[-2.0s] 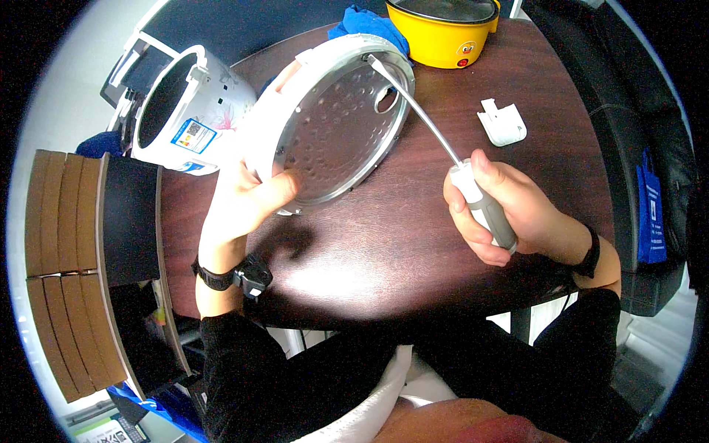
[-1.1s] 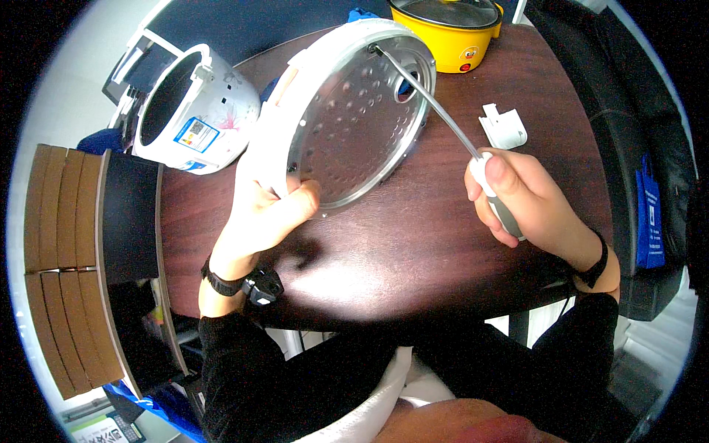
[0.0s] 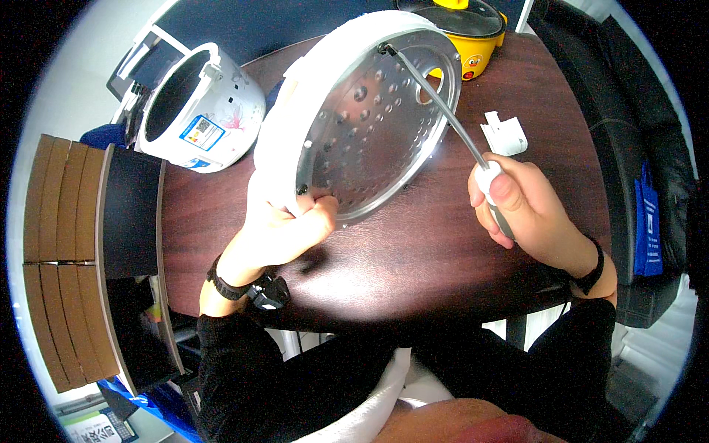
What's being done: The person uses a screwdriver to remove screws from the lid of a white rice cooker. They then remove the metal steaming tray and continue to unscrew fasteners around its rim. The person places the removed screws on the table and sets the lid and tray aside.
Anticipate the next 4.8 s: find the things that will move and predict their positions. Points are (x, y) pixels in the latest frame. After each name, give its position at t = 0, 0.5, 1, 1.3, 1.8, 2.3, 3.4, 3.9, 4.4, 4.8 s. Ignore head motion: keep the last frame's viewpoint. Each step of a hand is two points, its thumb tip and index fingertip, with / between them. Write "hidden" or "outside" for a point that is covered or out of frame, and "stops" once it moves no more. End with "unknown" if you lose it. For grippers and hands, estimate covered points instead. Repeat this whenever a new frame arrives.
white rice cooker lid with metal inner plate: (360, 116) (344, 119) (351, 132) (349, 131) (338, 131) (340, 127) (339, 118) (348, 118) (339, 110) (344, 116)
screwdriver with gray and white handle: (485, 168) (495, 133) (495, 147) (497, 146) (512, 130) (488, 147) (490, 137) (484, 161) (492, 171) (511, 150)
left hand: (329, 197)/(316, 206) (316, 182)/(315, 131) (307, 189)/(303, 127) (310, 189)/(309, 121) (315, 199)/(321, 141) (314, 192)/(305, 108) (326, 188)/(318, 115) (333, 187)/(322, 135) (344, 184)/(337, 131) (338, 181)/(337, 133)
right hand: (484, 173)/(482, 205) (486, 151)/(507, 150) (485, 161)/(504, 170) (487, 163)/(508, 166) (500, 150)/(522, 125) (490, 149)/(490, 180) (481, 152)/(499, 159) (497, 135)/(490, 204) (505, 144)/(497, 218) (494, 164)/(516, 160)

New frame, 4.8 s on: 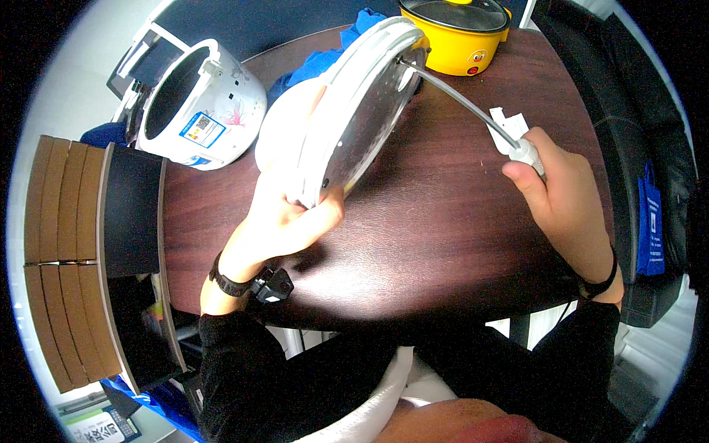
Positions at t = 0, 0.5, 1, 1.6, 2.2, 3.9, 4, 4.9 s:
screwdriver with gray and white handle: (518, 148) (500, 166) (513, 175) (499, 146) (497, 156) (494, 163) (494, 163) (508, 130)
left hand: (342, 179)/(341, 129) (341, 183)/(313, 98) (333, 197)/(336, 166) (348, 178)/(306, 85) (335, 188)/(316, 106) (334, 177)/(308, 95) stops
right hand: (501, 163)/(523, 158) (512, 141)/(502, 215) (520, 165)/(521, 222) (495, 158)/(502, 170) (500, 156)/(499, 195) (504, 146)/(495, 205) (504, 147)/(495, 205) (510, 151)/(515, 148)

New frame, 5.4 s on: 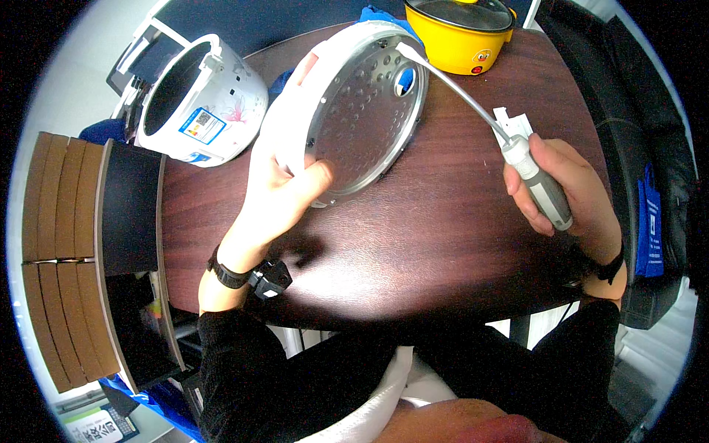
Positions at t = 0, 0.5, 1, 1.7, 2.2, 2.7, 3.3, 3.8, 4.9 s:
screwdriver with gray and white handle: (511, 143) (508, 151) (511, 155) (513, 161) (532, 161) (533, 158) (523, 128) (524, 122) (526, 140)
left hand: (328, 168)/(309, 84) (332, 172)/(307, 90) (334, 172)/(306, 83) (339, 175)/(314, 86) (337, 190)/(322, 115) (339, 194)/(344, 157) (341, 182)/(331, 129) (334, 174)/(310, 91) (340, 189)/(315, 99)
right hand: (530, 131)/(515, 188) (528, 132)/(508, 199) (532, 137)/(508, 196) (533, 143)/(505, 211) (548, 138)/(531, 205) (533, 172)/(530, 179) (522, 151)/(536, 140) (528, 143)/(528, 156) (546, 151)/(537, 170)

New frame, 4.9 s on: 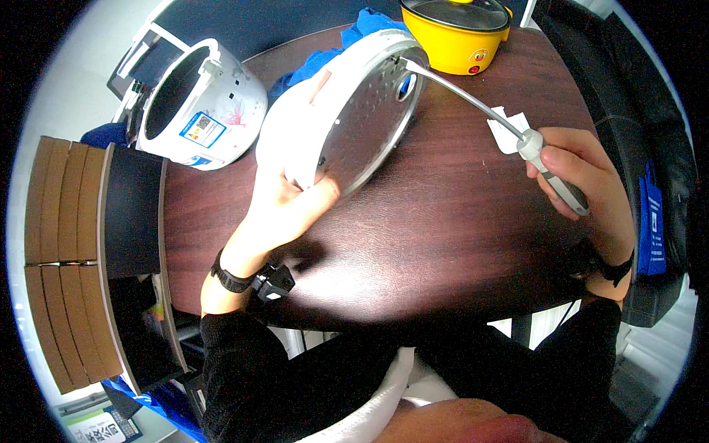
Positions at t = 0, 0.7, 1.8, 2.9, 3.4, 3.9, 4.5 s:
white rice cooker lid with metal inner plate: (347, 114) (346, 113) (347, 114) (348, 114) (345, 114) (344, 114) (318, 134)
screwdriver with gray and white handle: (524, 138) (531, 119) (546, 102) (527, 132) (524, 131) (536, 112) (517, 132)
left hand: (339, 188)/(315, 100) (342, 184)/(336, 119) (332, 182)/(326, 105) (329, 176)/(312, 92) (333, 178)/(314, 93) (327, 172)/(313, 85) (282, 169)/(260, 95)
right hand: (544, 149)/(536, 169) (550, 143)/(555, 118) (577, 133)/(578, 96) (570, 128)/(546, 156) (548, 153)/(549, 141) (559, 141)/(562, 119) (532, 139)/(538, 130)

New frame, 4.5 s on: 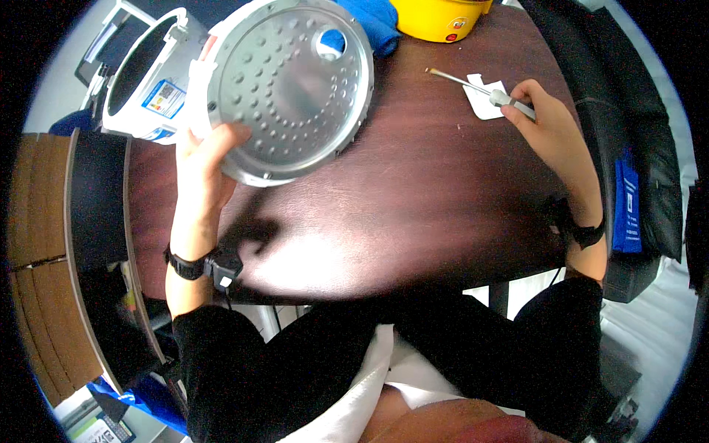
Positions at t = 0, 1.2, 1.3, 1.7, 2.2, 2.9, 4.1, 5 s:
white rice cooker lid with metal inner plate: (284, 92) (262, 114) (273, 114) (277, 102) (307, 92) (304, 94) (309, 96) (315, 85)
screwdriver with gray and white handle: (494, 96) (498, 111) (492, 114) (443, 102) (464, 118) (446, 137) (461, 132) (451, 134)
left hand: (244, 130)/(224, 57) (234, 157)/(210, 85) (239, 152)/(217, 85) (256, 127)/(256, 83) (311, 73)/(312, 28) (303, 70)/(315, 34) (308, 83)/(309, 34) (306, 76)/(307, 41)
right hand: (510, 104)/(517, 95) (514, 134)/(488, 120) (497, 132)/(473, 120) (452, 118)/(437, 104) (468, 151)/(451, 108) (459, 166)/(437, 118) (476, 167)/(463, 116) (474, 163)/(454, 116)

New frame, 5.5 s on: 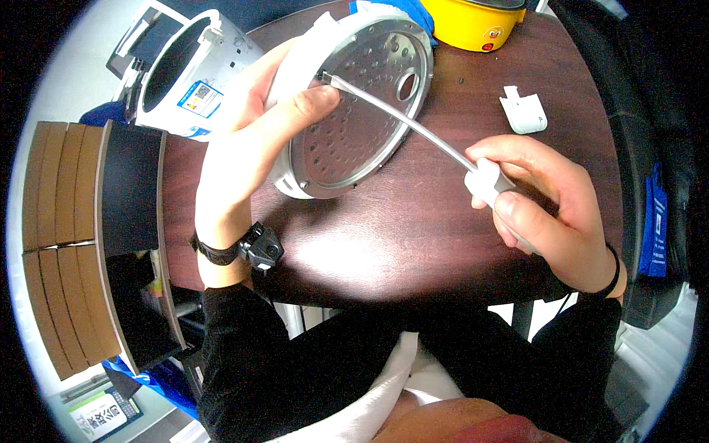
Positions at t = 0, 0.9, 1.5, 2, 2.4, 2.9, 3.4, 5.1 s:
white rice cooker lid with metal inner plate: (350, 103) (354, 90) (356, 94) (355, 80) (361, 80) (359, 85) (344, 93) (346, 90)
screwdriver with gray and white handle: (479, 174) (502, 181) (498, 173) (508, 182) (513, 184) (510, 176) (508, 154) (491, 159)
left hand: (331, 91)/(334, 49) (352, 119)/(325, 46) (331, 116)/(320, 50) (349, 127)/(331, 45) (353, 130)/(339, 54) (354, 118)/(340, 53) (326, 104)/(318, 47) (337, 123)/(325, 52)
right hand: (504, 198)/(473, 148) (526, 194)/(500, 142) (518, 190)/(492, 152) (509, 202)/(500, 176) (517, 195)/(501, 183) (507, 192)/(511, 152) (524, 186)/(496, 148) (489, 183)/(503, 170)

